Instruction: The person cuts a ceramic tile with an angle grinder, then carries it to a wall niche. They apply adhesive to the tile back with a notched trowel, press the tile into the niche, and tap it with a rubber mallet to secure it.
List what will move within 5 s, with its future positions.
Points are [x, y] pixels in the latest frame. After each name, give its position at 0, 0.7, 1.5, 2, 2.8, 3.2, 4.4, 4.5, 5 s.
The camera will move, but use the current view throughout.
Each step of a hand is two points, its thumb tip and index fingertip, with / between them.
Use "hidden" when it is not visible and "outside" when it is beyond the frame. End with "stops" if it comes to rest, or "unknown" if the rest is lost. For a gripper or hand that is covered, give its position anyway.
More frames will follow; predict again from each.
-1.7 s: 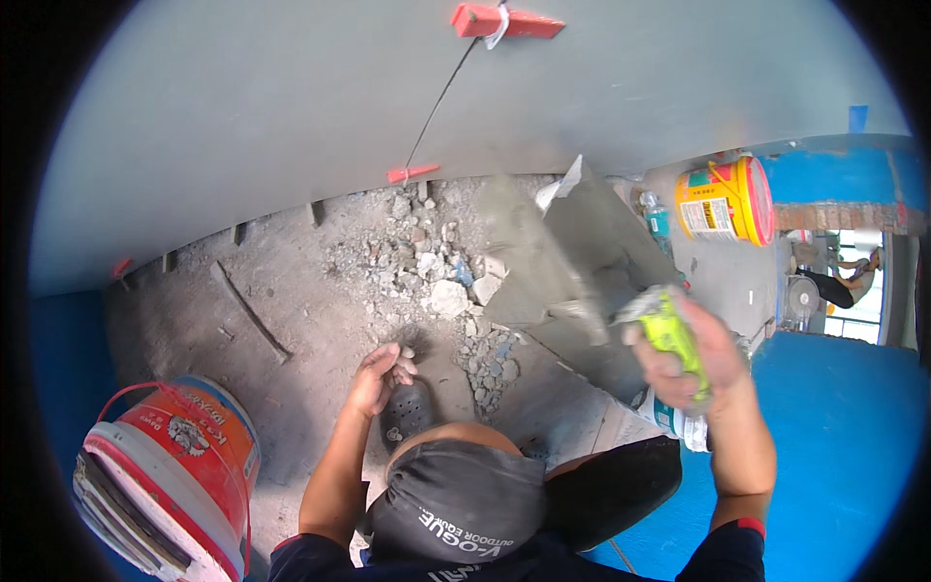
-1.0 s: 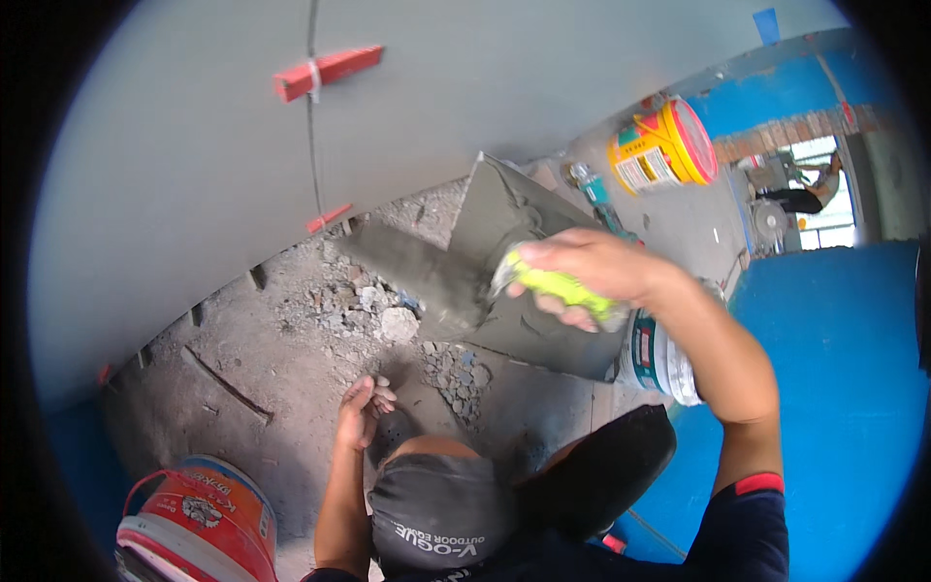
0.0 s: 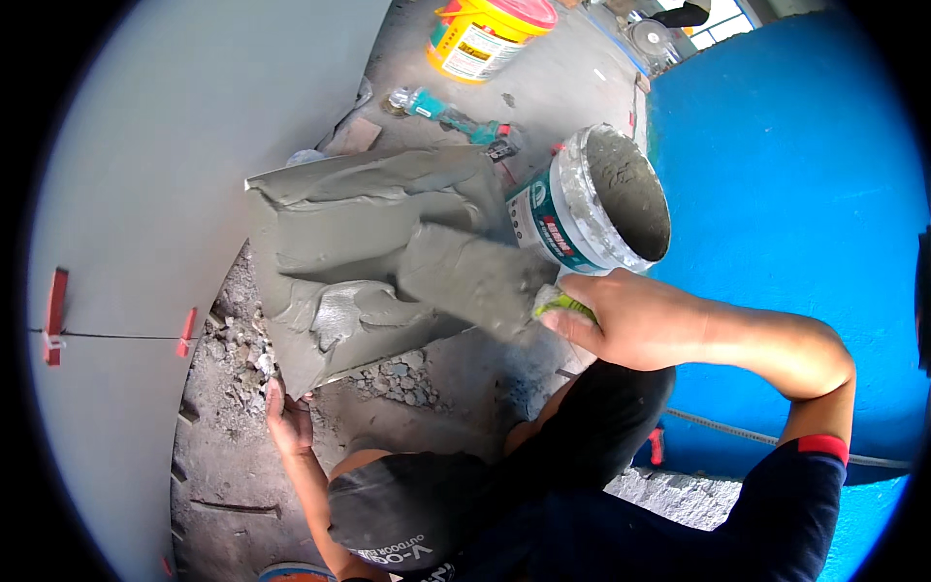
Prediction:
trowel with lime-green handle: [495, 285] [548, 288] [509, 241] [503, 270] [686, 199] [662, 269] [650, 273] [659, 283] [663, 236]
left hand: [271, 385]/[279, 375] [255, 387]/[263, 370] [271, 399]/[280, 384] [273, 398]/[285, 390] [231, 334]/[235, 319] [226, 323]/[238, 329] [251, 411]/[258, 410] [251, 413]/[258, 412] [261, 404]/[267, 405]
right hand: [553, 317]/[578, 317] [609, 298]/[591, 328] [564, 255]/[545, 289] [555, 276]/[545, 313] [692, 277]/[691, 272] [672, 272]/[672, 256] [648, 332]/[662, 323] [659, 349]/[670, 338] [696, 326]/[694, 317]

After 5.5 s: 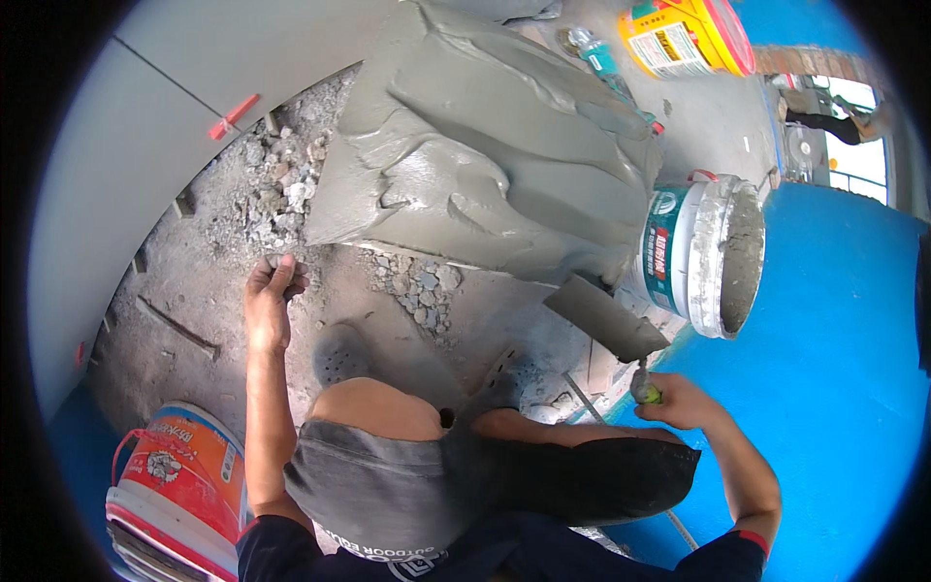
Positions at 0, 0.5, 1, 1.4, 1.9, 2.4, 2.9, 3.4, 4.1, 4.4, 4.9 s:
trowel with lime-green handle: [618, 327] [498, 314] [341, 279] [883, 223] [710, 214] [360, 323] [383, 222] [802, 299] [734, 363] stops
ceramic tile coated with grey adhesive: [487, 153] [487, 153] [487, 153] [487, 153] [487, 153] [487, 153] [487, 153] [487, 153] [491, 156] [479, 152] [487, 184]
left hand: [286, 257]/[291, 264] [287, 275]/[294, 280] [272, 286]/[279, 291] [275, 262]/[282, 269] [293, 256]/[300, 265] [273, 292]/[280, 300] [267, 289]/[275, 300] [277, 247]/[271, 251] [243, 178]/[282, 186] [298, 37]/[316, 84] [329, 41]/[334, 105]
right hand: [640, 415]/[640, 399] [532, 429]/[539, 410] [429, 418]/[456, 394] [714, 352]/[731, 342] [686, 338]/[693, 317] [464, 389]/[496, 387] [561, 300]/[555, 318] [779, 365]/[793, 348] [638, 223]/[595, 216] [636, 203]/[600, 190] [665, 220]/[606, 210]

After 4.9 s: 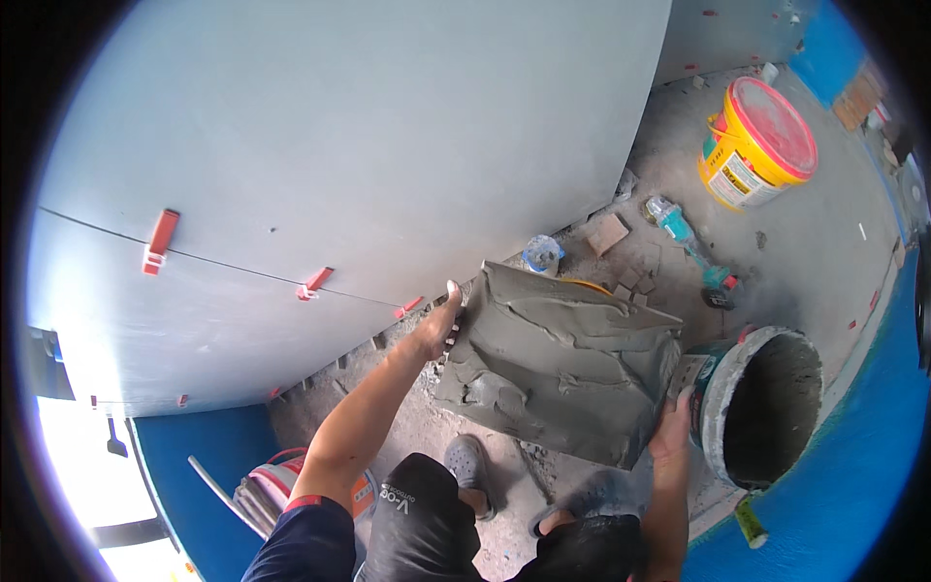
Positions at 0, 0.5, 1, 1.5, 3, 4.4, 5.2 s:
ceramic tile coated with grey adhesive: [560, 364] [528, 512] hidden hidden hidden hidden hidden
left hand: [450, 283]/[466, 309] [298, 408]/[360, 431] unknown
right hand: [694, 384]/[656, 377] [784, 578]/[699, 510] unknown

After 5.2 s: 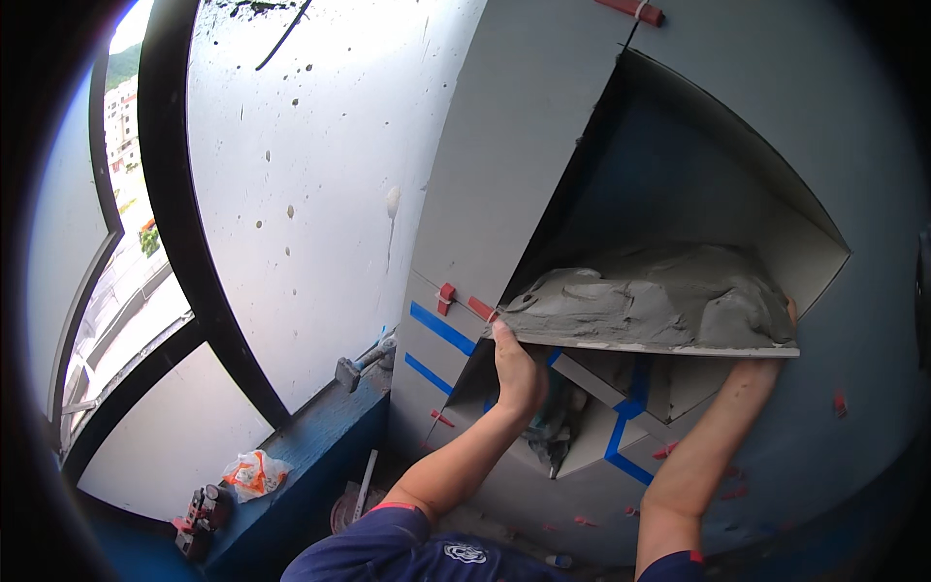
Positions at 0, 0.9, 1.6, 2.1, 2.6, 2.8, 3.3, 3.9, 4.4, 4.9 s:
ceramic tile coated with grey adhesive: [655, 303] [651, 275] [651, 251] [642, 218] [625, 174] [602, 174] [555, 181] [544, 180] [526, 193] [570, 208]
left hand: [497, 320]/[524, 301] [519, 297]/[542, 286] [513, 287]/[532, 273] [518, 289]/[533, 272] [598, 233]/[565, 151] [587, 206]/[563, 121] [557, 187]/[538, 117] [569, 191]/[556, 113] [560, 196]/[545, 115] [521, 184]/[527, 103]
right hand: [779, 293]/[766, 281] [775, 245]/[760, 229] [769, 210]/[749, 187] [738, 158]/[722, 144] [708, 119]/[686, 110] [680, 118]/[657, 109] [616, 131]/[614, 124] [586, 181]/[596, 179] [584, 177]/[579, 180] [598, 281]/[574, 285]

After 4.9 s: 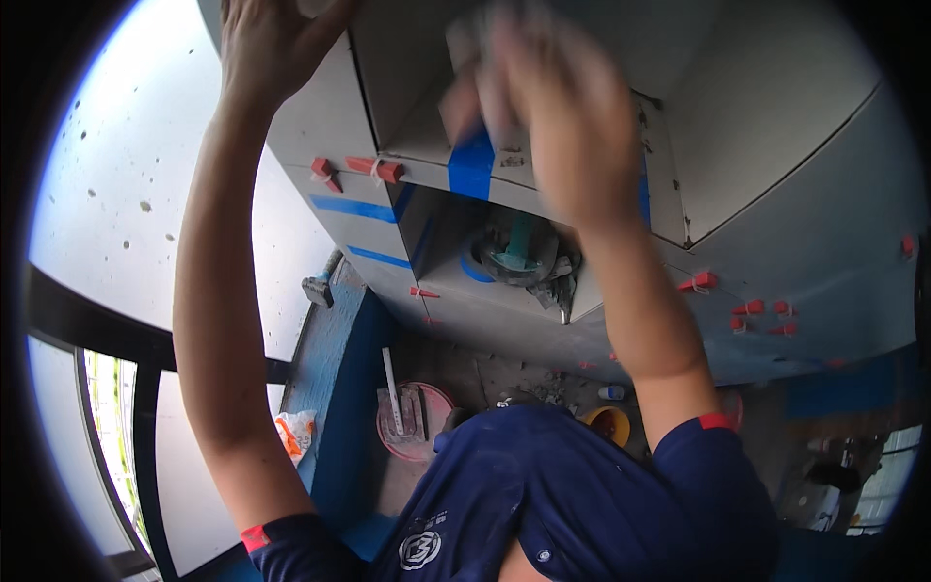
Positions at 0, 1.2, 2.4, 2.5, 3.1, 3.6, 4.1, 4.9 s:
white-headed rubber mallet: [563, 303] [565, 291] [560, 281] [560, 279] [576, 268] [580, 289] [601, 202] [516, 48]
right hand: [504, 51]/[468, 74] [548, 298]/[562, 284] [546, 284]/[548, 286] [543, 282]/[546, 284] [561, 270]/[565, 281] [572, 330]/[578, 344] [601, 298]/[570, 267] [504, 51]/[491, 71]

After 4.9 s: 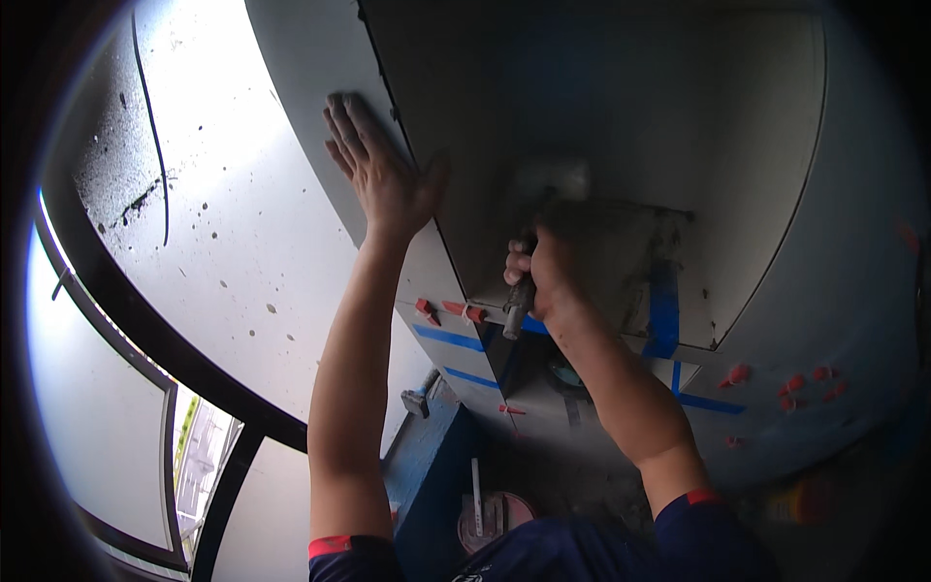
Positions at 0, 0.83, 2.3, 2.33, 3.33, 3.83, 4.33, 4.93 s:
white-headed rubber mallet: [538, 218] [545, 237] [519, 182] [518, 185] [536, 246] [533, 246] [526, 243] [566, 208]
left hand: [443, 152]/[345, 101] [450, 152]/[351, 101] [439, 154]/[345, 106] [440, 154]/[345, 106] [455, 197]/[369, 149] [458, 201]/[373, 154] [463, 201]/[373, 153] [446, 146]/[344, 105]
right hand: [533, 217]/[525, 237] [545, 228]/[543, 248] [512, 189]/[500, 216] [510, 190]/[499, 217] [531, 241]/[522, 265] [525, 242]/[521, 264] [516, 249]/[511, 270] [555, 217]/[542, 243]

